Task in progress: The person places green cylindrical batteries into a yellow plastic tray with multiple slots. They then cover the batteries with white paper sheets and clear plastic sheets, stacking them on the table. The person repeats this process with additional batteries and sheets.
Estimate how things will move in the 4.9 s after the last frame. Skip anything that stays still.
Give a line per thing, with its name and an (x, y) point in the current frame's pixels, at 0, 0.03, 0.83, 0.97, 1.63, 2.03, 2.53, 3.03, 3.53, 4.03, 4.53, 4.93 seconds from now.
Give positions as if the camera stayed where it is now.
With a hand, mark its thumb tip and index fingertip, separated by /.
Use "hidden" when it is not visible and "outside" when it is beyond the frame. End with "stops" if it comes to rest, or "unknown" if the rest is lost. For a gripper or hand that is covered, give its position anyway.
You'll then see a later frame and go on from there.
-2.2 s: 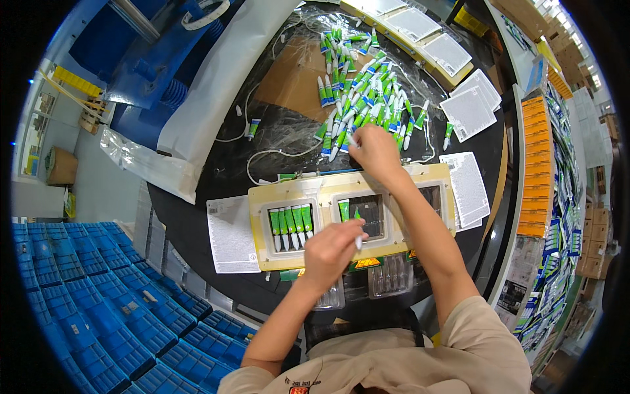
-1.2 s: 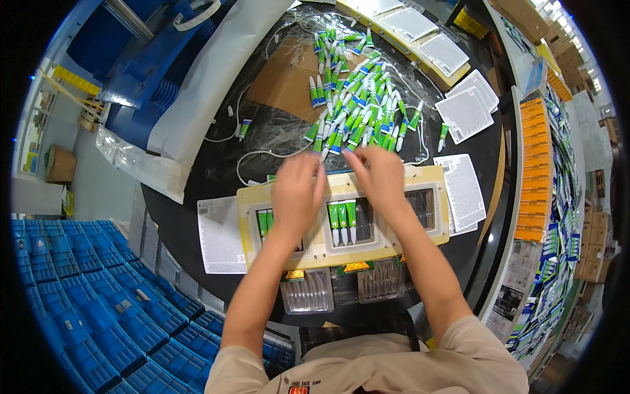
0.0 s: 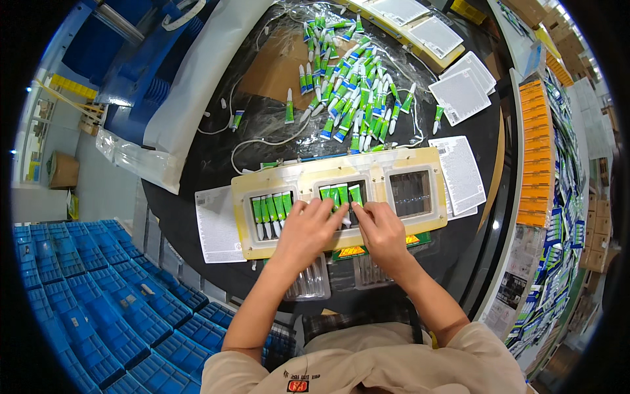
green tube with white cap: hidden hidden (357, 232) (363, 216) (366, 200) (359, 197) stops
green tube with white cap: (289, 106) (289, 106) (289, 106) (289, 106) (289, 106) (289, 106) (288, 103) (385, 218) (395, 183) (400, 190) stops
green tube with white cap: hidden hidden hidden hidden hidden (310, 107) (304, 102) (404, 192) (409, 183) (412, 189) stops
green tube with white cap: (438, 118) (438, 118) (438, 118) (438, 118) (438, 118) (438, 118) (438, 118) (438, 118) (429, 110) (411, 190) (408, 187) (406, 187)
left hand: (324, 216)/(341, 197) (326, 222)/(343, 201) (346, 241)/(347, 224) (345, 228)/(337, 213) (338, 209)/(327, 196) (332, 208)/(325, 196) (290, 105)/(282, 105) (368, 227)/(378, 216) (405, 213)/(412, 200) (375, 226)/(363, 195) (367, 234)/(355, 198) (365, 243)/(356, 205)
right hand: (364, 222)/(358, 203) (363, 222)/(357, 202) (353, 239)/(348, 221) (374, 225)/(372, 216) (375, 222)/(374, 210) (362, 212)/(364, 203) (315, 119)/(315, 115) (402, 209)/(407, 203) (427, 116)/(434, 109) (412, 204)/(415, 194) (409, 205)/(411, 193) (408, 207)/(409, 195)

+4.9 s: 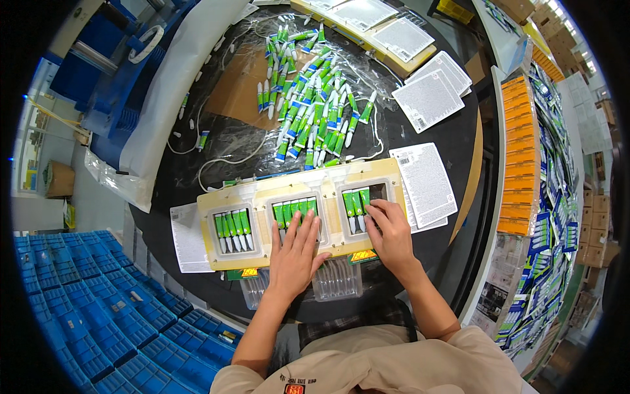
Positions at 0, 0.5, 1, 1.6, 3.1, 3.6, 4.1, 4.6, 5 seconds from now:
green tube with white cap: hidden hidden (351, 129) (341, 103) (372, 195) stops
green tube with white cap: (368, 108) (368, 108) (368, 108) (374, 106) (389, 205) (382, 199) (379, 200) (386, 199) (386, 202)
left hand: (327, 256)/(315, 219) (355, 256)/(347, 217) (361, 249)/(352, 211) (350, 134)/(343, 125) (372, 235)/(371, 213) (371, 232)/(372, 206) stops
right hand: (368, 220)/(369, 208) (378, 189)/(379, 181) (361, 214)/(365, 201) (371, 109)/(378, 112) (389, 229)/(388, 212) (388, 219)/(388, 202) (381, 213)/(389, 200) (386, 215)/(390, 203) (382, 220)/(382, 208)

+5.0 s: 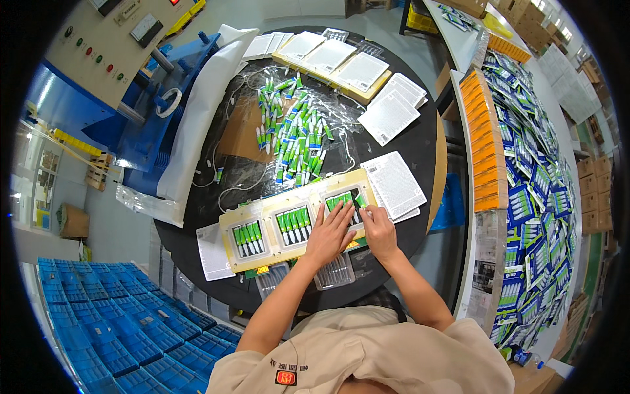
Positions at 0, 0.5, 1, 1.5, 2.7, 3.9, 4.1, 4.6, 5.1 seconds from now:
white printed card: (212, 252) (212, 252) (213, 249) (219, 246) (248, 242) stops
white printed card: hidden hidden hidden hidden (316, 256) (287, 234) (290, 226) (294, 227) (291, 232)
white printed card: (395, 184) (395, 184) (392, 182) (398, 179) (374, 207) (345, 217) stops
white printed card: hidden hidden hidden hidden (307, 218) (300, 220) (363, 173) (401, 191) (392, 192)
left hand: (354, 232)/(352, 207) (349, 233)/(335, 205) (213, 247)/(192, 246) (220, 250)/(207, 246) (328, 256)/(310, 224) (304, 252)/(298, 234) (303, 252)/(305, 231) (308, 260)/(313, 239) (318, 260)/(314, 238)
right hand: (364, 219)/(361, 208) (347, 223)/(342, 203) (401, 197)/(423, 180) (409, 190)/(422, 184) (388, 212)/(395, 192) (324, 249)/(316, 235) (394, 209)/(383, 194) (414, 219)/(409, 209) (412, 220)/(401, 208)

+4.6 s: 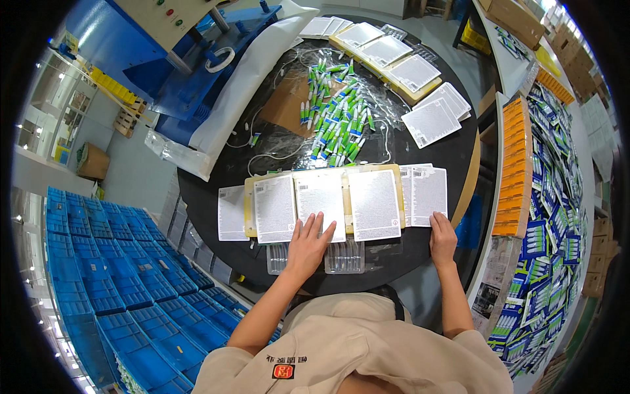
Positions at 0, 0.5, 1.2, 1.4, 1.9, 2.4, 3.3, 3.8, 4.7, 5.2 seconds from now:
white-backed blister pack: hidden hidden hidden hidden hidden hidden hidden hidden (411, 169) (351, 189)
round black turntable: (317, 153) (317, 153) (317, 153) (317, 153) (317, 153) (317, 153) (317, 153) (326, 140) (332, 146) (328, 140)
left hand: (324, 241)/(334, 222) (333, 244)/(336, 221) (301, 230)/(294, 195) (300, 231)/(293, 196) (302, 232)/(299, 194) (288, 220)/(279, 188) (233, 229)/(227, 217) (251, 295)/(264, 289) (203, 228)/(212, 222) (226, 224)/(219, 217)
right hand: (434, 227)/(432, 216) (432, 226)/(424, 212) (307, 217)/(310, 189) (304, 215)/(309, 185) (306, 215)/(311, 186) (348, 203)/(356, 179) (401, 168)/(417, 153) (463, 204)/(456, 203) (410, 209)/(408, 185) (346, 242)/(358, 223)

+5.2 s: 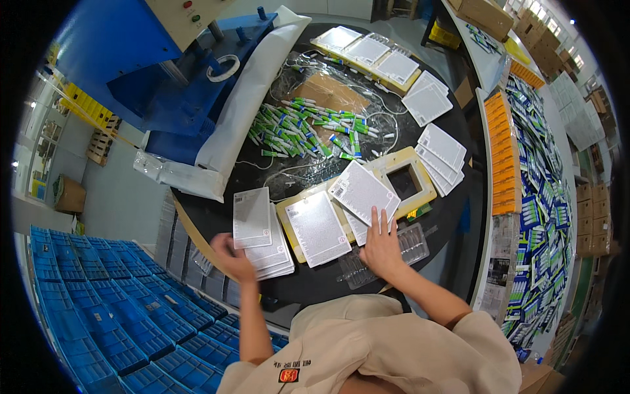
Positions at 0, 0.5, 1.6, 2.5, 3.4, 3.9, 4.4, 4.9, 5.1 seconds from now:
white-backed blister pack: (364, 193) (385, 163) hidden hidden hidden hidden hidden hidden hidden
white-backed blister pack: (360, 226) (385, 181) hidden hidden hidden hidden hidden hidden hidden
clear plastic blister tray: (358, 268) (358, 268) (334, 261) (345, 264) (307, 221) stops
clear plastic blister tray: (411, 243) (411, 243) (411, 243) (400, 249) (400, 253) (400, 253) (392, 245) (395, 246) (415, 195)
left hand: (240, 246)/(231, 239) (328, 255)/(323, 228) (342, 286)/(335, 278) (340, 290)/(337, 289) (304, 233)/(304, 233) (320, 240)/(315, 235) (396, 281)/(390, 254) (388, 270)/(372, 242) (381, 282)/(370, 258)
right hand: (367, 245)/(375, 224) (409, 195)/(408, 184) (462, 172)/(464, 162) (398, 278)/(396, 260) (366, 222)/(361, 231) (365, 217)/(361, 210) (398, 273)/(396, 267) (402, 258)/(401, 256) (432, 216)/(433, 213)

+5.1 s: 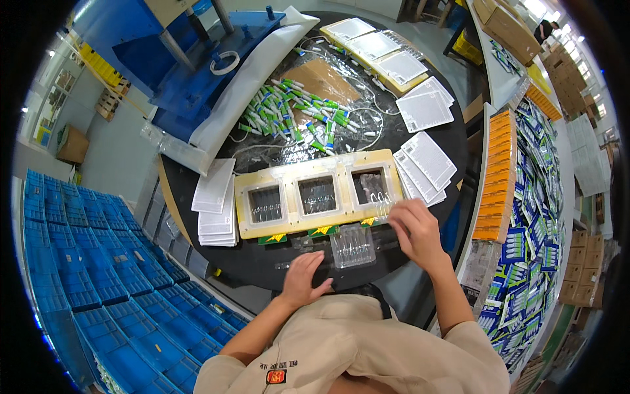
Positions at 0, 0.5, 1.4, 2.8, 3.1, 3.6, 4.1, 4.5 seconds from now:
green tube with white cap: hidden hidden (243, 162) (243, 199) stops
green tube with white cap: hidden hidden hidden (259, 154) (259, 154) (276, 179) (274, 206) (265, 204)
clear plastic blister tray: (378, 197) (372, 188) stops
left hand: (332, 281)/(322, 253) (278, 112)/(267, 98) (237, 161)/(249, 160) (259, 218)/(253, 210) (264, 220)/(256, 211) (266, 224)/(262, 211) (263, 158)/(257, 151) (248, 162)/(242, 161)
right hand: (395, 224)/(396, 220) (370, 217)/(372, 205) (365, 203)/(366, 178) (266, 224)/(264, 205) (267, 207)/(264, 194) (283, 190)/(285, 175) (284, 223)/(277, 212) (273, 178)/(270, 166)

